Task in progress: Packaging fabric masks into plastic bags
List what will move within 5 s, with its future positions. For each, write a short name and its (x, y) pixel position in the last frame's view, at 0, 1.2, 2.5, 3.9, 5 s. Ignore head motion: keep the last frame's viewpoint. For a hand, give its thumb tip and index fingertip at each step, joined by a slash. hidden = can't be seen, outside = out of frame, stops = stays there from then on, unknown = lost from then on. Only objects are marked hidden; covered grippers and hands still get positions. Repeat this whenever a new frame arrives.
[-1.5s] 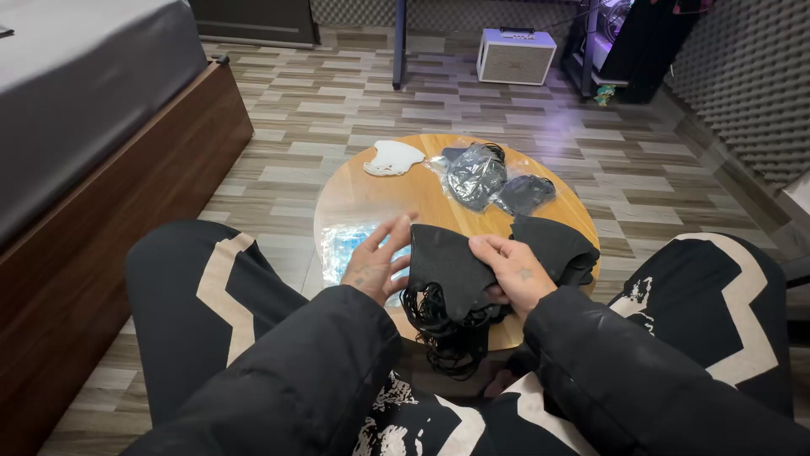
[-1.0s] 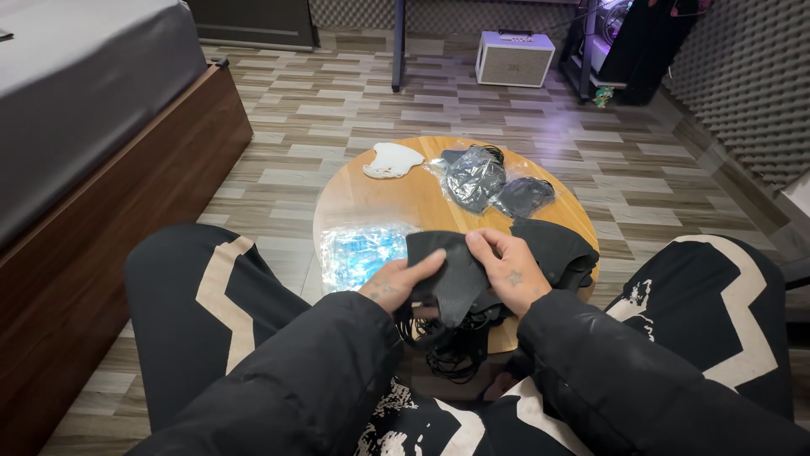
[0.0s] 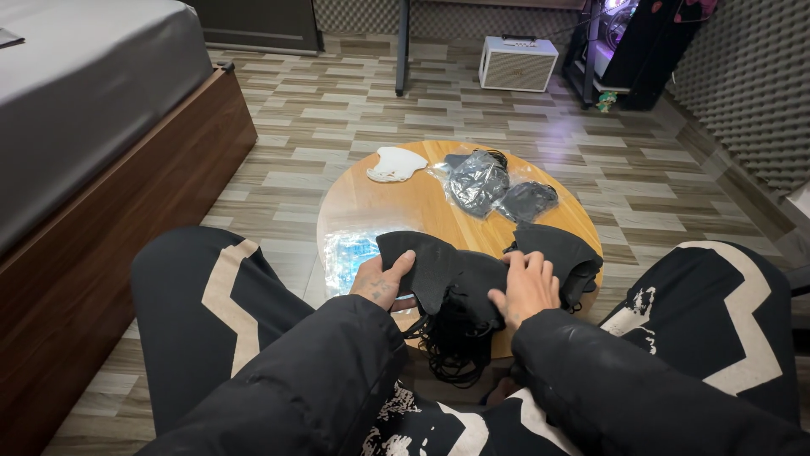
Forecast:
stack of black fabric masks: (421, 265) (427, 260) (453, 286) (430, 269) (427, 268)
black fabric mask: (478, 280) (449, 285) hidden hidden hidden
left hand: (416, 250)/(407, 256) (443, 251)/(441, 263) (425, 237)/(433, 236) (427, 254)/(415, 260) (420, 254)/(412, 260)
right hand: (492, 295)/(509, 263) (455, 260)/(455, 250) (462, 256)/(453, 263) (486, 303)/(504, 267) (510, 272)/(514, 257)

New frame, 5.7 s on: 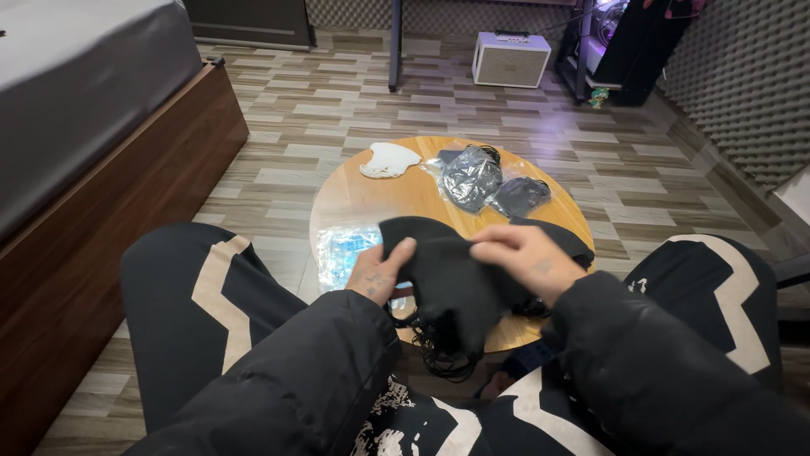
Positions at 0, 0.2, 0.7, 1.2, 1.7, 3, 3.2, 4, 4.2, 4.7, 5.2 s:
stack of black fabric masks: (418, 247) (426, 256) (441, 271) (445, 270) (443, 273) (412, 256) (413, 257) (415, 258) (411, 256) (423, 254) (438, 269)
black fabric mask: hidden hidden hidden hidden hidden (474, 274) (474, 274) (489, 263) (520, 246) (437, 278) (443, 273)
left hand: (426, 239)/(415, 248) (436, 246)/(434, 262) (441, 211)/(435, 253) (426, 213)/(419, 246) (412, 223)/(423, 224) (407, 246)/(398, 248) (406, 247)/(398, 249) (408, 249)/(400, 250) (405, 245)/(397, 248) (434, 253)/(428, 259) (450, 259)/(443, 271)
right hand: (467, 251)/(459, 243) (460, 247)/(463, 236) (455, 241)/(468, 243) (467, 236)/(461, 249) (458, 246)/(447, 257) (479, 295)/(499, 262) (480, 297)/(505, 258) (522, 246)/(520, 241) (551, 235)/(550, 233) (457, 256)/(451, 246) (462, 249)/(470, 247)

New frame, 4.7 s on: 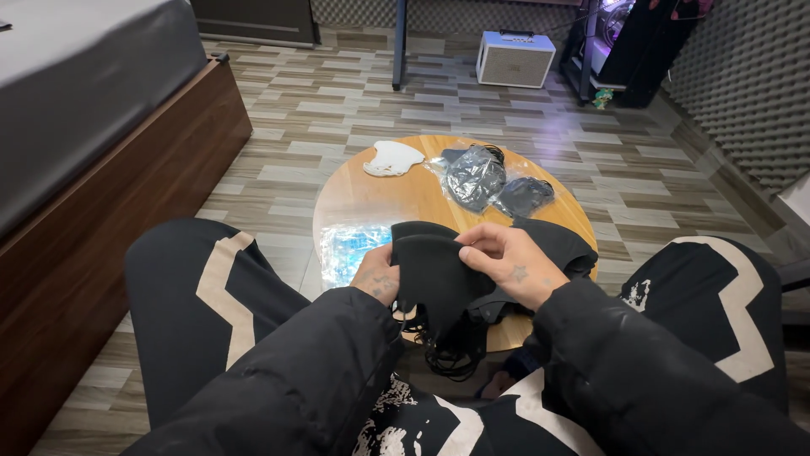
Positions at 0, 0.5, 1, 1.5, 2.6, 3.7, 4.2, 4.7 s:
stack of black fabric masks: (427, 252) (442, 268) (450, 271) (451, 272) (420, 256) (422, 257) (413, 251) (426, 248)
black fabric mask: hidden hidden hidden hidden (471, 277) (490, 257) (511, 240) (455, 278)
left hand: (438, 252)/(431, 258) (454, 258)/(447, 269) (444, 247)/(442, 247) (414, 221)/(426, 221) (417, 248)/(407, 257) (417, 250)/(407, 255) (408, 242)/(396, 250) (435, 248)/(430, 262)
right hand: (461, 255)/(455, 245) (466, 248)/(474, 246) (466, 241)/(468, 245) (466, 246)/(457, 259) (478, 282)/(490, 264) (482, 286)/(507, 249) (533, 230)/(537, 230) (466, 247)/(459, 241)

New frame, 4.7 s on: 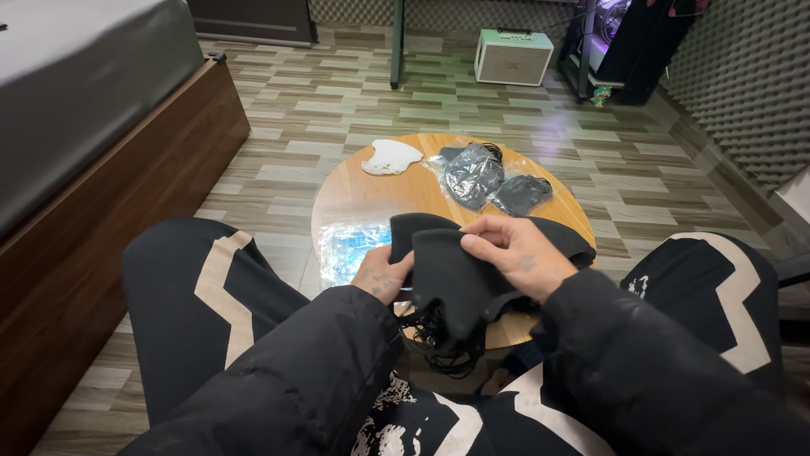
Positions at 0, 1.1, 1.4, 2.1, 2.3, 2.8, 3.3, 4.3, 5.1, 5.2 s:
stack of black fabric masks: (423, 244) (446, 263) (449, 267) (445, 268) (445, 264) (412, 254) (415, 255) (410, 246) (437, 259) (438, 259)
black fabric mask: hidden hidden hidden hidden hidden (468, 276) (468, 276) (507, 277) (447, 262) (447, 263)
left hand: (432, 244)/(427, 258) (424, 222)/(431, 245) (450, 249)/(448, 251) (414, 220)/(426, 219) (412, 211)/(435, 218) (408, 243)/(393, 250) (408, 247)/(394, 250) (406, 235)/(396, 242) (449, 255)/(444, 256) (450, 256)/(446, 257)
right hand: (462, 243)/(456, 237) (466, 232)/(482, 226) (462, 233)/(460, 246) (458, 240)/(448, 258) (454, 232)/(450, 247) (473, 274)/(482, 261) (473, 293)/(497, 249) (506, 246)/(502, 241) (454, 228)/(462, 229) (455, 228)/(463, 228)

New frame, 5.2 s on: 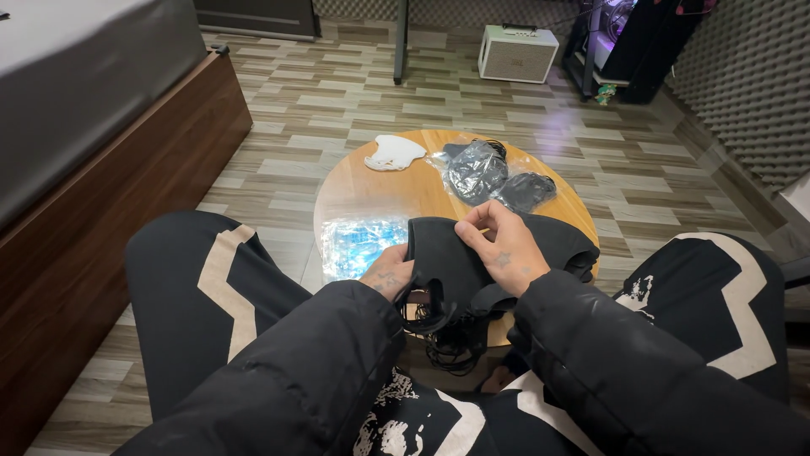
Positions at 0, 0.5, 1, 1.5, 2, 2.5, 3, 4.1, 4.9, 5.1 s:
stack of black fabric masks: (440, 257) (448, 269) (449, 271) (448, 268) (425, 254) (418, 248) (417, 247) (426, 249) (445, 262) (447, 262)
black fabric mask: hidden hidden hidden hidden (476, 277) (476, 277) (491, 258) (458, 265) stops
left hand: (453, 254)/(449, 255) (445, 242)/(443, 258) (414, 219)/(427, 221) (407, 208)/(429, 216) (420, 243)/(408, 250) (413, 237)/(405, 245) (411, 237)/(403, 243) (447, 243)/(438, 260) (453, 258)/(448, 268) (447, 240)/(446, 262)
right hand: (458, 226)/(467, 226) (460, 228)/(463, 242) (466, 239)/(455, 254) (459, 233)/(450, 248) (480, 239)/(483, 251) (481, 291)/(497, 260) (498, 259)/(508, 248) (462, 229)/(471, 226) stops

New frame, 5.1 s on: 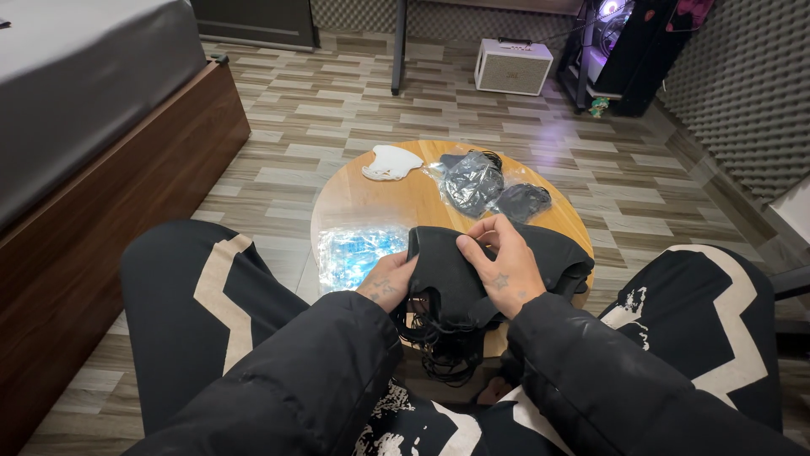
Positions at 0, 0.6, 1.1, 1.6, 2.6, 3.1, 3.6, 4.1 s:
stack of black fabric masks: (444, 270) (450, 272) (442, 271) (447, 270) (431, 242) (458, 257) (488, 264) (487, 261)
left hand: (444, 248)/(443, 270) (450, 240)/(447, 254) (411, 220)/(425, 221) (415, 220)/(428, 234) (417, 231)/(415, 242) (439, 260)/(430, 262) (360, 270)/(316, 272) (340, 274)/(310, 272)
right hand: (460, 239)/(472, 238) (467, 240)/(465, 250) (462, 243)/(453, 256) (465, 238)/(458, 251) (444, 240)/(448, 251) (461, 248)/(468, 251) (500, 244)/(512, 246) (502, 245)/(518, 248)

